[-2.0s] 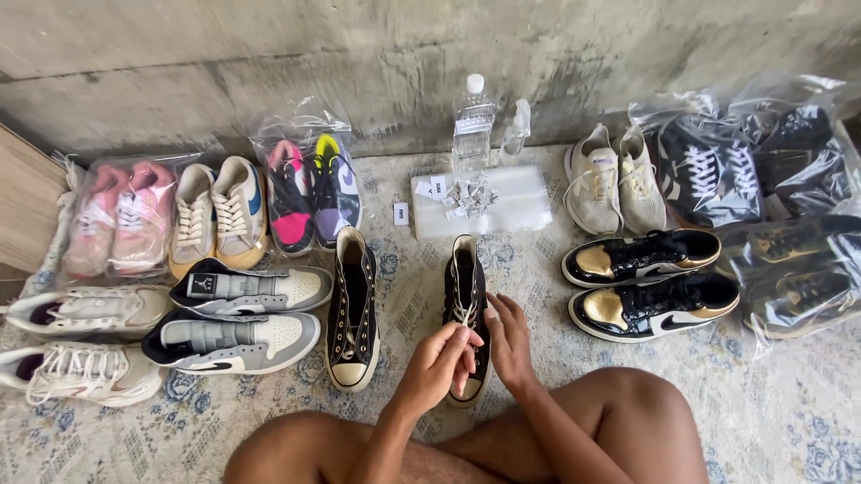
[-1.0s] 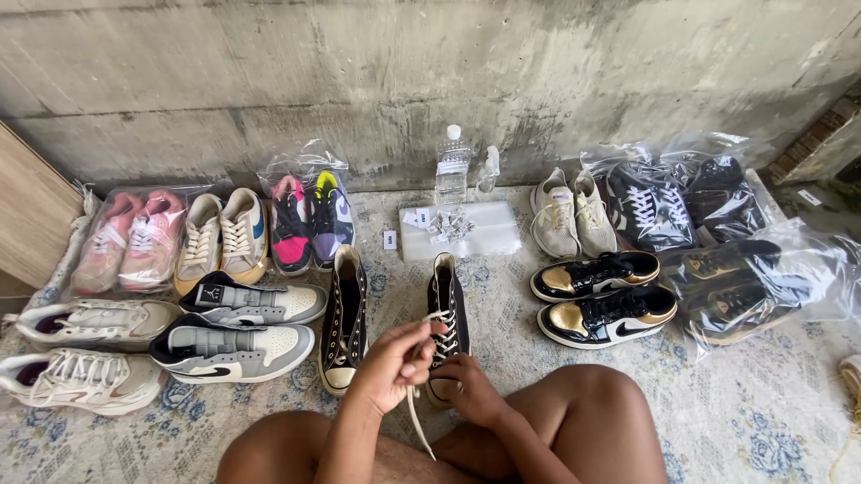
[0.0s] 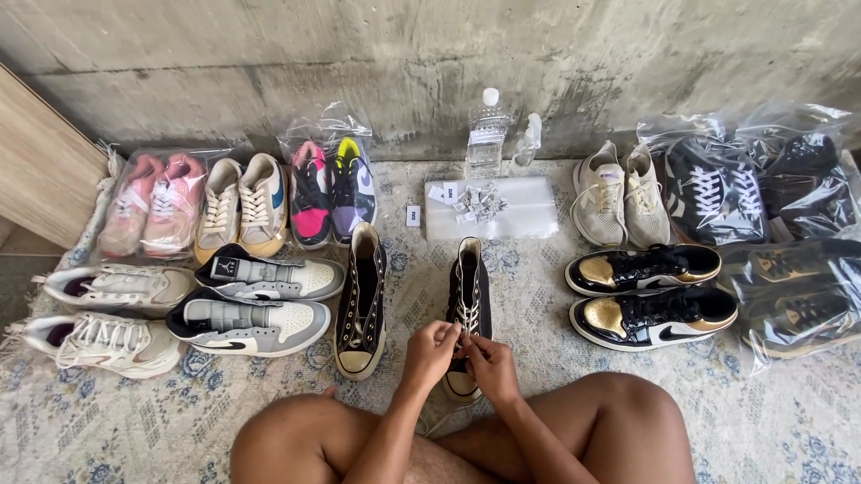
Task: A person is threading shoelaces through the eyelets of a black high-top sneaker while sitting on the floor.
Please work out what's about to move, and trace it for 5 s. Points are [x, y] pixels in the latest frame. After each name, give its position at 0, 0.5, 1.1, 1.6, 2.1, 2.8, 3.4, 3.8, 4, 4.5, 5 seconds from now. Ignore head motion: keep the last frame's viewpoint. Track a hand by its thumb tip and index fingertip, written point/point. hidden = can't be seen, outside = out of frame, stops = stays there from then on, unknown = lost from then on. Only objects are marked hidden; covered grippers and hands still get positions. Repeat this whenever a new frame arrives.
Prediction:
left hand: [458, 329]/[455, 333] [459, 332]/[458, 329] [458, 328]/[460, 330] [434, 315]/[444, 326] [438, 317]/[446, 325] [435, 315]/[443, 322] [434, 314]/[442, 321] [434, 315]/[442, 322] [439, 316]/[450, 325] [473, 347]/[477, 350] [483, 374]/[486, 382]
right hand: [466, 342]/[458, 356] [462, 362]/[458, 365] [452, 361]/[449, 372] [469, 355]/[467, 342] [478, 350]/[480, 307] [476, 350]/[478, 322] [496, 347]/[480, 342] [490, 352]/[476, 354] [488, 353]/[474, 356] [475, 332]/[474, 321] [467, 335]/[473, 319]

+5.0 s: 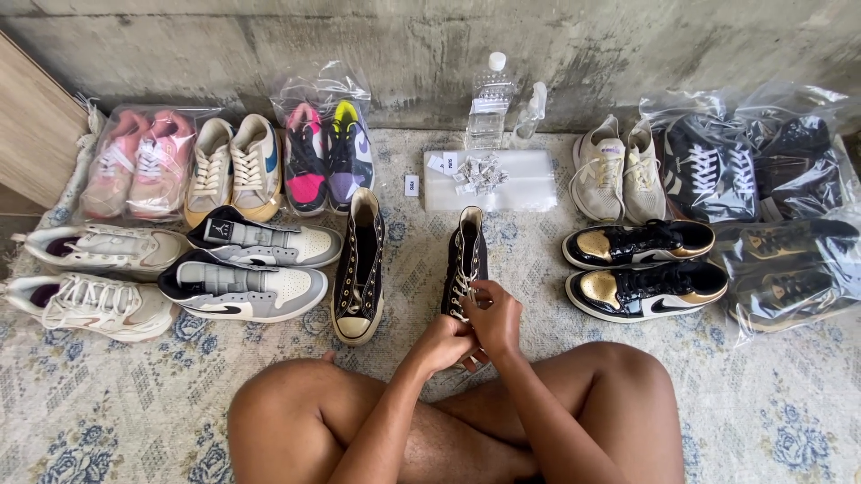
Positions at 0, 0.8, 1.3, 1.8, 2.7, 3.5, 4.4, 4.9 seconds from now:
white shoelace: [461, 293] [464, 299] [464, 301] [462, 302] [442, 290] [460, 307] [447, 297] [441, 298]
left hand: [481, 340]/[484, 348] [443, 334]/[450, 323] [460, 294]/[471, 295] [458, 295]/[464, 300] [413, 279]/[425, 282] [474, 356]/[476, 372] [379, 262]/[394, 270] [331, 259]/[348, 247]
right hand: [465, 302]/[472, 287] [470, 303]/[464, 306] [458, 333]/[454, 329] [452, 360]/[444, 356] [450, 363]/[438, 328] [456, 291]/[464, 300] [478, 310]/[472, 313] [470, 312]/[467, 312]

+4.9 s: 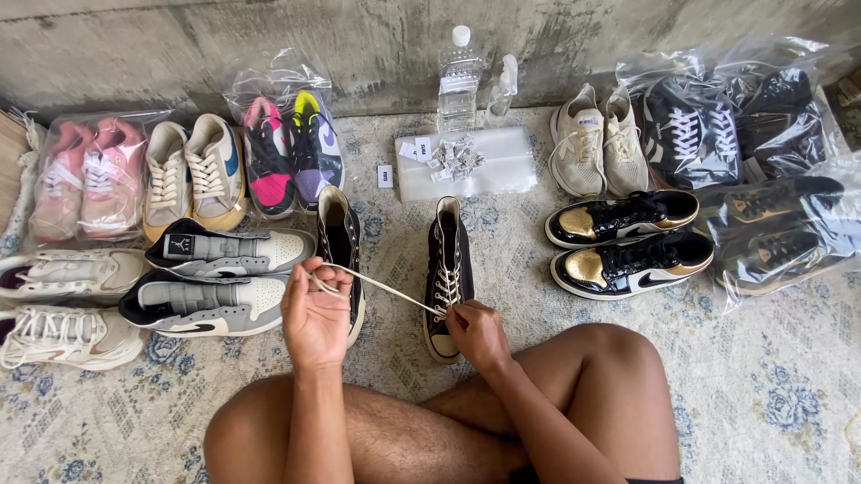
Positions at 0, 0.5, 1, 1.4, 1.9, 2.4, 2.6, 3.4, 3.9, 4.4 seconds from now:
white shoelace: [420, 300] [407, 302] [407, 303] [408, 303] [441, 304] [444, 305] [440, 303] [451, 294] [447, 290] [438, 293]
left hand: [296, 272]/[314, 258] [249, 286]/[265, 271] [251, 287]/[267, 274] [240, 290]/[262, 303] [398, 315]/[408, 329] [421, 338]/[426, 355] [415, 309]/[416, 325] [439, 302]/[440, 302] [428, 298]/[430, 297] [428, 303]/[429, 300]
right hand: [452, 310]/[450, 310] [458, 308]/[457, 310] [458, 309]/[456, 308] [458, 308]/[455, 308] [447, 315]/[459, 288] [430, 331]/[426, 350] [438, 324]/[434, 322] [450, 307]/[445, 305] [445, 309]/[442, 308] [440, 312]/[434, 312]

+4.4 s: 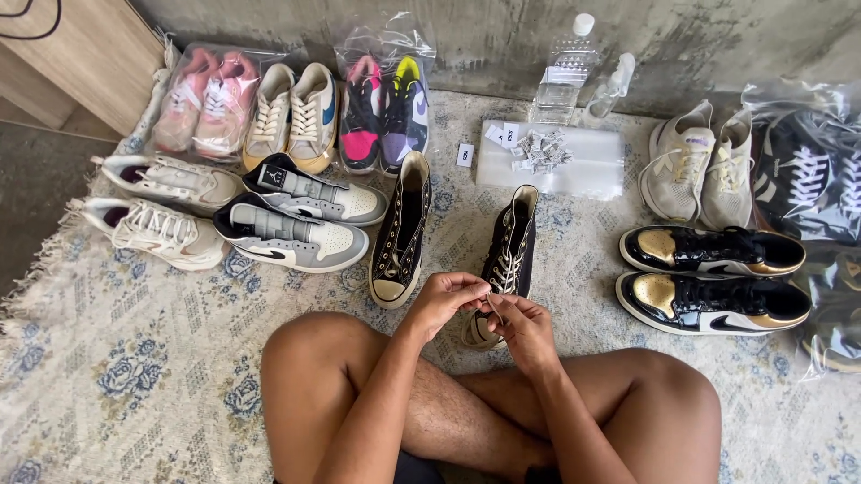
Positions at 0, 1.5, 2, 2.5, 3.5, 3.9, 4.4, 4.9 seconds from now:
white shoelace: [499, 280] [490, 278] [473, 289] [474, 289] [498, 305] [503, 289] [507, 297] [495, 287]
left hand: [488, 287]/[488, 285] [471, 261]/[471, 253] [425, 237]/[428, 226] [426, 237]/[429, 229] [508, 288]/[513, 284] [513, 315]/[509, 315] [498, 283]/[498, 282] [460, 276]/[472, 258]
right hand: [497, 298]/[491, 297] [499, 298]/[490, 301] [487, 331]/[475, 333] [483, 331]/[472, 335] [519, 337]/[510, 352] [540, 329]/[534, 348] [557, 322]/[541, 339] [504, 296]/[506, 316]

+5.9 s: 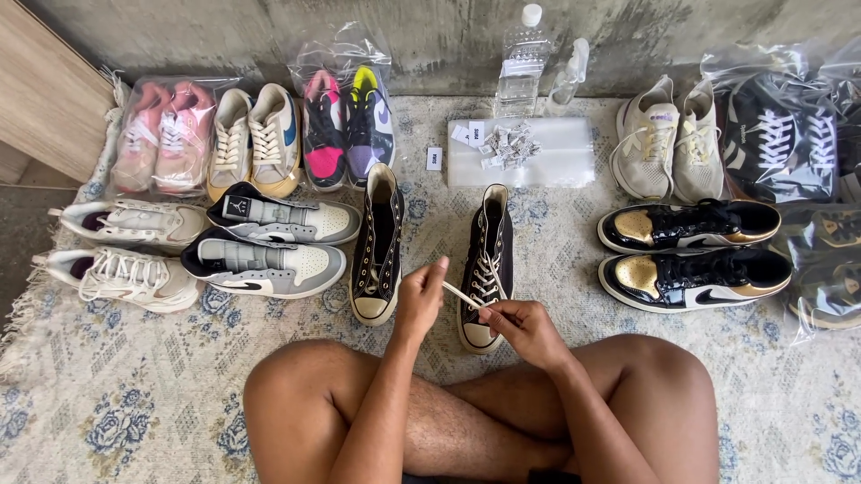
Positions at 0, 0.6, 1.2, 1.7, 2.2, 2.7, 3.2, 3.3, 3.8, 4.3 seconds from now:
white shoelace: [475, 292] [465, 293] [487, 278] [493, 275] [490, 271] [490, 271] [492, 280] stops
left hand: [441, 266]/[450, 287] [418, 257]/[424, 282] [495, 291]/[480, 286] [494, 290]/[481, 288] [493, 286]/[486, 291] [487, 287]/[486, 293] [492, 286]/[495, 292] [491, 284]/[494, 290] stops
right hand: [485, 312]/[481, 325] [476, 314]/[472, 311] [488, 309]/[482, 307] [487, 315]/[490, 323] [491, 322]/[494, 329] [489, 328]/[493, 334] [484, 325]/[484, 333] [483, 324]/[482, 331] [489, 317]/[482, 318] [481, 319]/[480, 321]

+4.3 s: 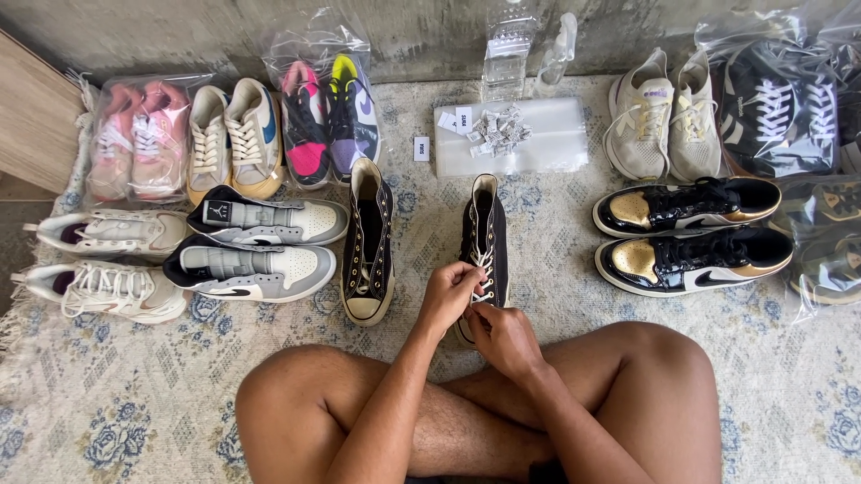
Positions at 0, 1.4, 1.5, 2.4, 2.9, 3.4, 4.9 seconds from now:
left hand: [480, 272]/[485, 280] [482, 291]/[489, 299] [474, 288]/[480, 295] [350, 242]/[364, 226] [333, 245]/[339, 223] [447, 294]/[447, 304] [438, 284]/[425, 277]
right hand: [471, 316]/[471, 317] [492, 277]/[484, 284] [497, 273]/[487, 280] [617, 256]/[599, 274] [671, 257]/[648, 265] [546, 278]/[536, 275] [529, 286]/[534, 298]

